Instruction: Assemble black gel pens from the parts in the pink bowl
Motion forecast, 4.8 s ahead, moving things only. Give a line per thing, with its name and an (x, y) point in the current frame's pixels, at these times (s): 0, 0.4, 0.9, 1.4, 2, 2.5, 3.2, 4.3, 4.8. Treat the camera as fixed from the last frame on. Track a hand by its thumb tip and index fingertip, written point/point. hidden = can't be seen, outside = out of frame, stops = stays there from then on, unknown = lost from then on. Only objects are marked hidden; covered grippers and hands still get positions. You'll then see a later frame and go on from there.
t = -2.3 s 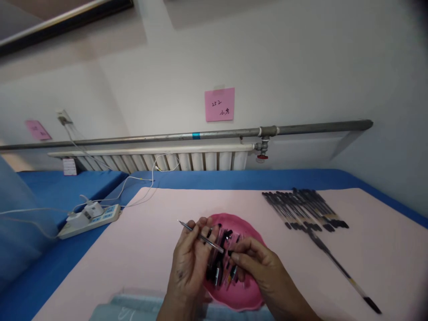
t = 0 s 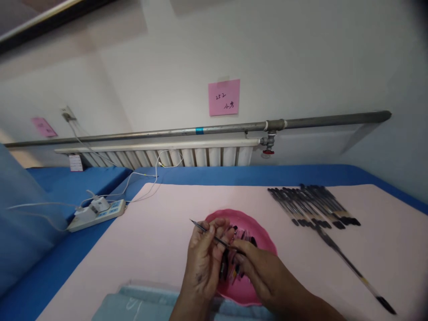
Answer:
black gel pen: (214, 238) (213, 238) (251, 197) (265, 206) (281, 200) (242, 226) (237, 237) (281, 278) (301, 247)
left hand: (215, 225)/(209, 226) (216, 225)/(211, 227) (206, 223)/(206, 221) (211, 231)/(215, 230) (240, 250)/(239, 250) (215, 207)/(211, 203) (217, 212)/(212, 212) (260, 239)/(261, 240) (220, 213)/(219, 211)
right hand: (239, 258)/(227, 250) (237, 256)/(232, 258) (264, 220)/(259, 213) (264, 222)/(262, 218) (275, 217)/(271, 214) (250, 241)/(254, 256) (244, 251)/(252, 269) (282, 282)/(286, 298) (307, 259)/(295, 257)

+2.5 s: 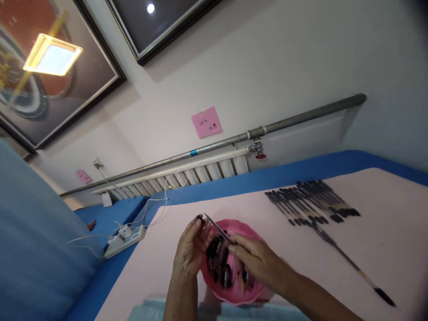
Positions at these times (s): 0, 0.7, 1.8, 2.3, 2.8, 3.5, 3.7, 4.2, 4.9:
black gel pen: (222, 233) (220, 243) (251, 272) (272, 244) (276, 237) (258, 251) (254, 257) (254, 262) (250, 271)
left hand: (203, 220)/(201, 217) (203, 224)/(201, 225) (228, 240)/(236, 242) (208, 224)/(209, 223) (232, 244)/(236, 244) (226, 236)/(227, 234) (225, 239)/(225, 237) (230, 247)/(231, 245) (232, 253)/(230, 245)
right hand: (229, 245)/(233, 257) (226, 254)/(233, 268) (250, 274)/(261, 291) (275, 253)/(272, 255) (275, 242)/(272, 248) (262, 252)/(259, 260) (257, 261)/(248, 256) (258, 266)/(248, 261) (255, 270)/(251, 283)

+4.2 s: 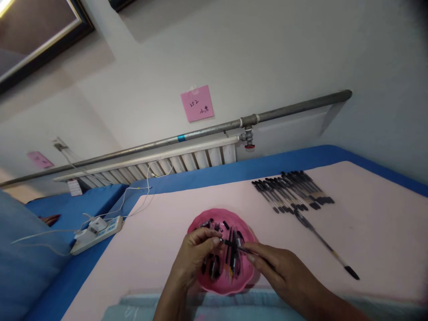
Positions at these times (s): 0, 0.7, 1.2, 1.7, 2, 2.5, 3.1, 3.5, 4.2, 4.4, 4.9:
black gel pen: (243, 251) (240, 260) (240, 251) (241, 252) (239, 252) (240, 251) (240, 251) (240, 253) (260, 230) stops
left hand: (220, 238)/(220, 235) (222, 244)/(220, 235) (221, 232)/(220, 231) (223, 230)/(224, 226) (225, 232)/(223, 228) (222, 229)/(224, 225) (223, 231)/(224, 225) (222, 230)/(223, 230) (212, 228)/(212, 226) (213, 231)/(213, 227) (235, 243)/(235, 240)
right hand: (248, 254)/(237, 250) (244, 259)/(239, 270) (245, 253)/(234, 254) (241, 251)/(231, 255) (243, 253)/(233, 254) (243, 252)/(232, 251) (243, 252)/(231, 253) (242, 254)/(232, 256) (262, 231)/(258, 235) stops

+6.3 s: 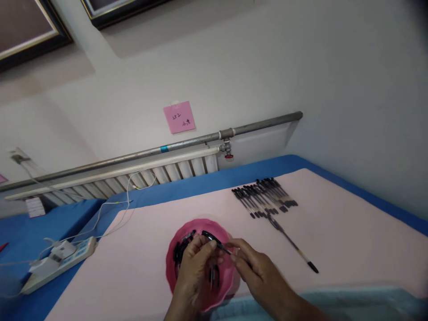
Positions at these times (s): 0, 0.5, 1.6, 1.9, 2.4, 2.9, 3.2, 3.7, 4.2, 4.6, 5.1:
black gel pen: (226, 251) (309, 230) (295, 253) (279, 246) stops
black pen cap: (209, 236) (291, 221) (281, 226) stops
thin black ink refill: hidden hidden hidden hidden hidden hidden hidden (158, 232) (153, 232) (156, 231) (170, 231)
clear pen barrel: hidden hidden hidden hidden hidden hidden (206, 235) (191, 238) (185, 242) (185, 242) (189, 241)
left hand: (217, 239)/(211, 240) (206, 238)/(204, 234) (172, 235)/(175, 234) (173, 241)/(177, 241) (197, 255)/(201, 258) (202, 252)/(204, 251) (204, 254)/(206, 251) (164, 231)/(161, 234) (159, 229)/(155, 232) (165, 230)/(163, 232) (184, 234)/(185, 235)
right hand: (231, 253)/(221, 247) (319, 234)/(311, 232) (299, 234)/(290, 228) (218, 222)/(214, 219) (218, 215)/(213, 217) (210, 250)/(207, 253) (211, 243)/(205, 241) (194, 239)/(191, 244) (190, 244)/(188, 252) (190, 244)/(185, 251) (191, 237)/(191, 238)

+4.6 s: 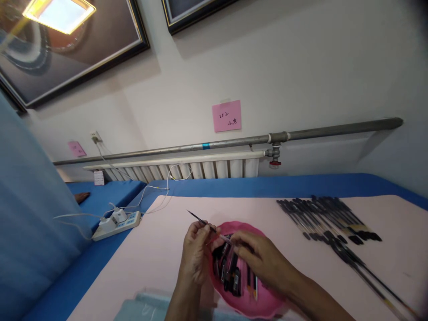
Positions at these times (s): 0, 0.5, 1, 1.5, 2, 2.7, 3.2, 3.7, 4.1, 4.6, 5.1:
thin black ink refill: (203, 222) (215, 226) (196, 219) stops
clear pen barrel: (230, 242) (235, 242) (214, 232) (217, 236) (216, 236) (215, 231) stops
small black end plug: hidden hidden hidden hidden hidden (244, 228) (233, 236) stops
left hand: (213, 224)/(208, 226) (231, 234)/(230, 235) (206, 221)/(206, 217) (208, 223)/(208, 217) (210, 225)/(209, 219) (208, 222)/(205, 218) (210, 223)/(204, 219) (212, 223)/(205, 220) (213, 224)/(206, 221) stops
right hand: (236, 245)/(230, 251) (238, 238)/(237, 240) (263, 235)/(256, 239) (261, 248)/(257, 253) (263, 245)/(259, 249) (244, 229)/(240, 231) (235, 237)/(237, 237) (236, 235)/(238, 236) (236, 237)/(235, 238) (236, 238)/(235, 240) (236, 236)/(234, 247)

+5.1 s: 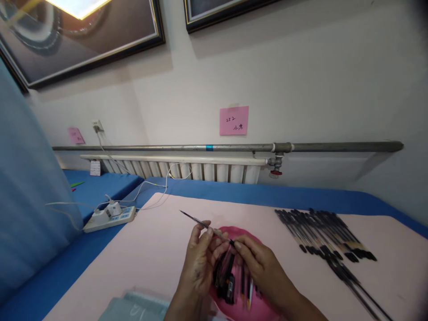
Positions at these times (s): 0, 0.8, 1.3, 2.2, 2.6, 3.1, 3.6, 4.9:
thin black ink refill: (198, 222) (200, 223) (195, 222) (233, 238) (246, 255) (298, 214) (251, 226) (251, 227)
clear pen barrel: (217, 234) (217, 234) (212, 233) (238, 262) (246, 273) (222, 247) (211, 231) (220, 235)
left hand: (214, 226)/(208, 222) (214, 227)/(208, 223) (207, 224)/(201, 220) (240, 253)/(242, 240) (250, 266)/(254, 258) (223, 241)/(222, 240) (207, 230)/(204, 229) (218, 236)/(214, 236)
right hand: (235, 241)/(232, 252) (234, 241)/(235, 257) (234, 244)/(232, 253) (247, 231)/(238, 235) (246, 232)/(246, 240) (311, 203)/(313, 210) (275, 218)/(274, 217) (273, 219)/(270, 219)

